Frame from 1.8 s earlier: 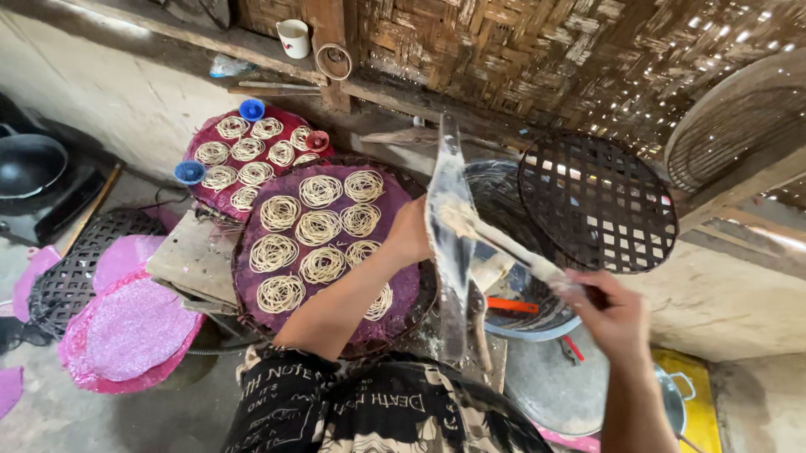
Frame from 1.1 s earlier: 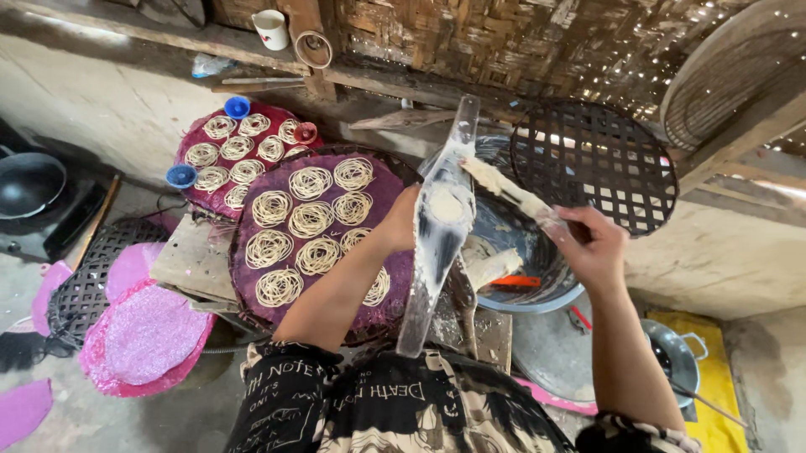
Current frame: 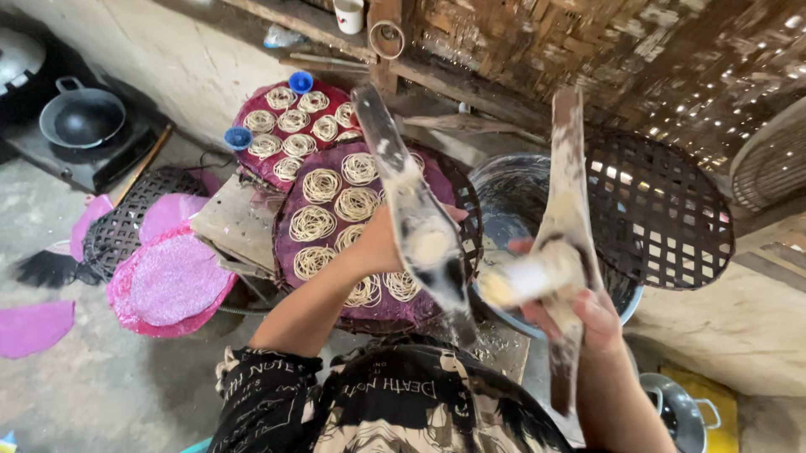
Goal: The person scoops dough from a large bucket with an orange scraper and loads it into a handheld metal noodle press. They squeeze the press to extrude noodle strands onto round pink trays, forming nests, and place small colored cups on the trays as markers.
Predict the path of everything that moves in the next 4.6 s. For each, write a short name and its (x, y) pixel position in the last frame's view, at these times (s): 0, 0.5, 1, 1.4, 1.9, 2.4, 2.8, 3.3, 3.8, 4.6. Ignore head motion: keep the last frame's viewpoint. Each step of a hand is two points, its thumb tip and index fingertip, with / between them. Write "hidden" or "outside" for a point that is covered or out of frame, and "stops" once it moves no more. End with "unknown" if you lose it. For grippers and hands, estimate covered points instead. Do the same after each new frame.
noodle press barrel with wooden handles: (422, 226) (420, 233) (346, 272) (275, 309) (343, 242) (466, 255) (476, 245) (475, 234) stops
wooden press plunger with handles: (563, 258) (480, 214) (279, 258) (207, 286) (394, 252) (512, 206) (503, 218) (496, 202) (492, 211) (490, 205)
round woven tray with purple liner and noodle nests: (371, 235) (371, 235) (371, 235) (378, 228) (393, 213) (384, 218) stops
left hand: (451, 259)/(458, 217) (430, 253)/(428, 230) (313, 299)/(304, 240) (292, 308)/(289, 255) (402, 266)/(391, 240) (424, 180)/(475, 92) (427, 122)/(464, 118) (415, 108)/(439, 120) (406, 105)/(424, 123) (418, 121)/(467, 122)
right hand: (578, 299)/(527, 245) (475, 303)/(517, 237) (496, 220)/(509, 199) (485, 259)/(480, 267) (514, 344)/(481, 320) (600, 330)/(509, 313) (564, 284)/(515, 282) (563, 295)/(526, 289) (557, 315)/(527, 304) (568, 311)/(518, 298)

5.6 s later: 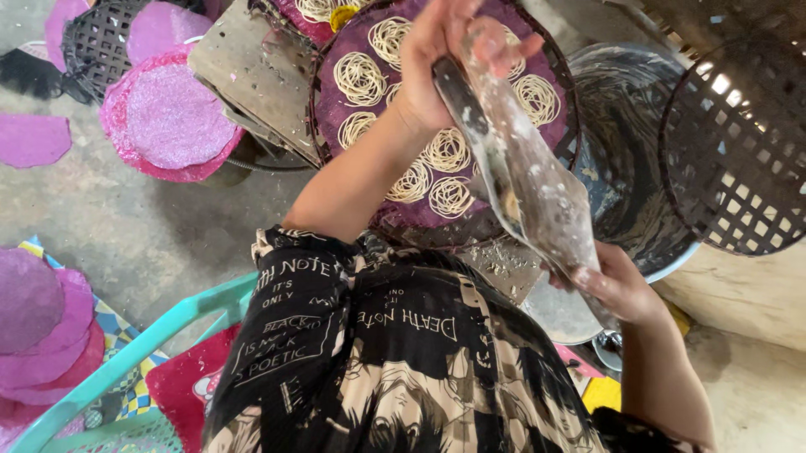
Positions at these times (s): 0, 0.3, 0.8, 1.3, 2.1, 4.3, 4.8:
noodle press barrel with wooden handles: (495, 182) (479, 199) (515, 178) (755, 224) (642, 139) hidden (731, 334)
wooden press plunger with handles: (544, 189) (522, 210) (560, 181) (798, 278) (663, 219) hidden (709, 385)
left hand: outside (413, 10)/(471, 10) outside (128, 164)/(146, 130) (118, 205)/(120, 197) unknown
right hand: (583, 275)/(551, 261) (561, 287)/(528, 275) (571, 281)/(548, 247) (713, 332)/(696, 258) (668, 258)/(663, 198) (597, 220)/(611, 182) (661, 389)/(669, 352)

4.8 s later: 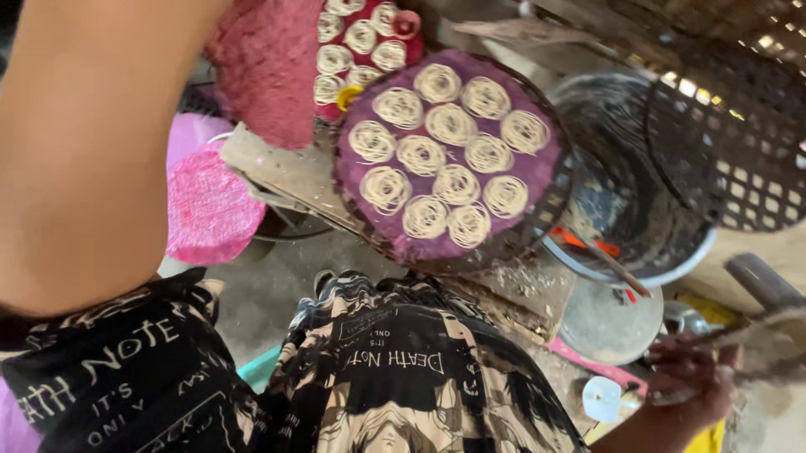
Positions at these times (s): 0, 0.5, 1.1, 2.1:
noodle press barrel with wooden handles: (774, 308) (741, 320) (707, 311) (593, 254)
wooden press plunger with handles: (771, 365) (779, 362) (741, 343) (640, 260)
round pinkish-purple mat: hidden (484, 90) (482, 158) (495, 186)
right hand: (723, 378)/(720, 339) (689, 386)/(686, 350) (672, 373)/(660, 347) (609, 378)/(587, 325)

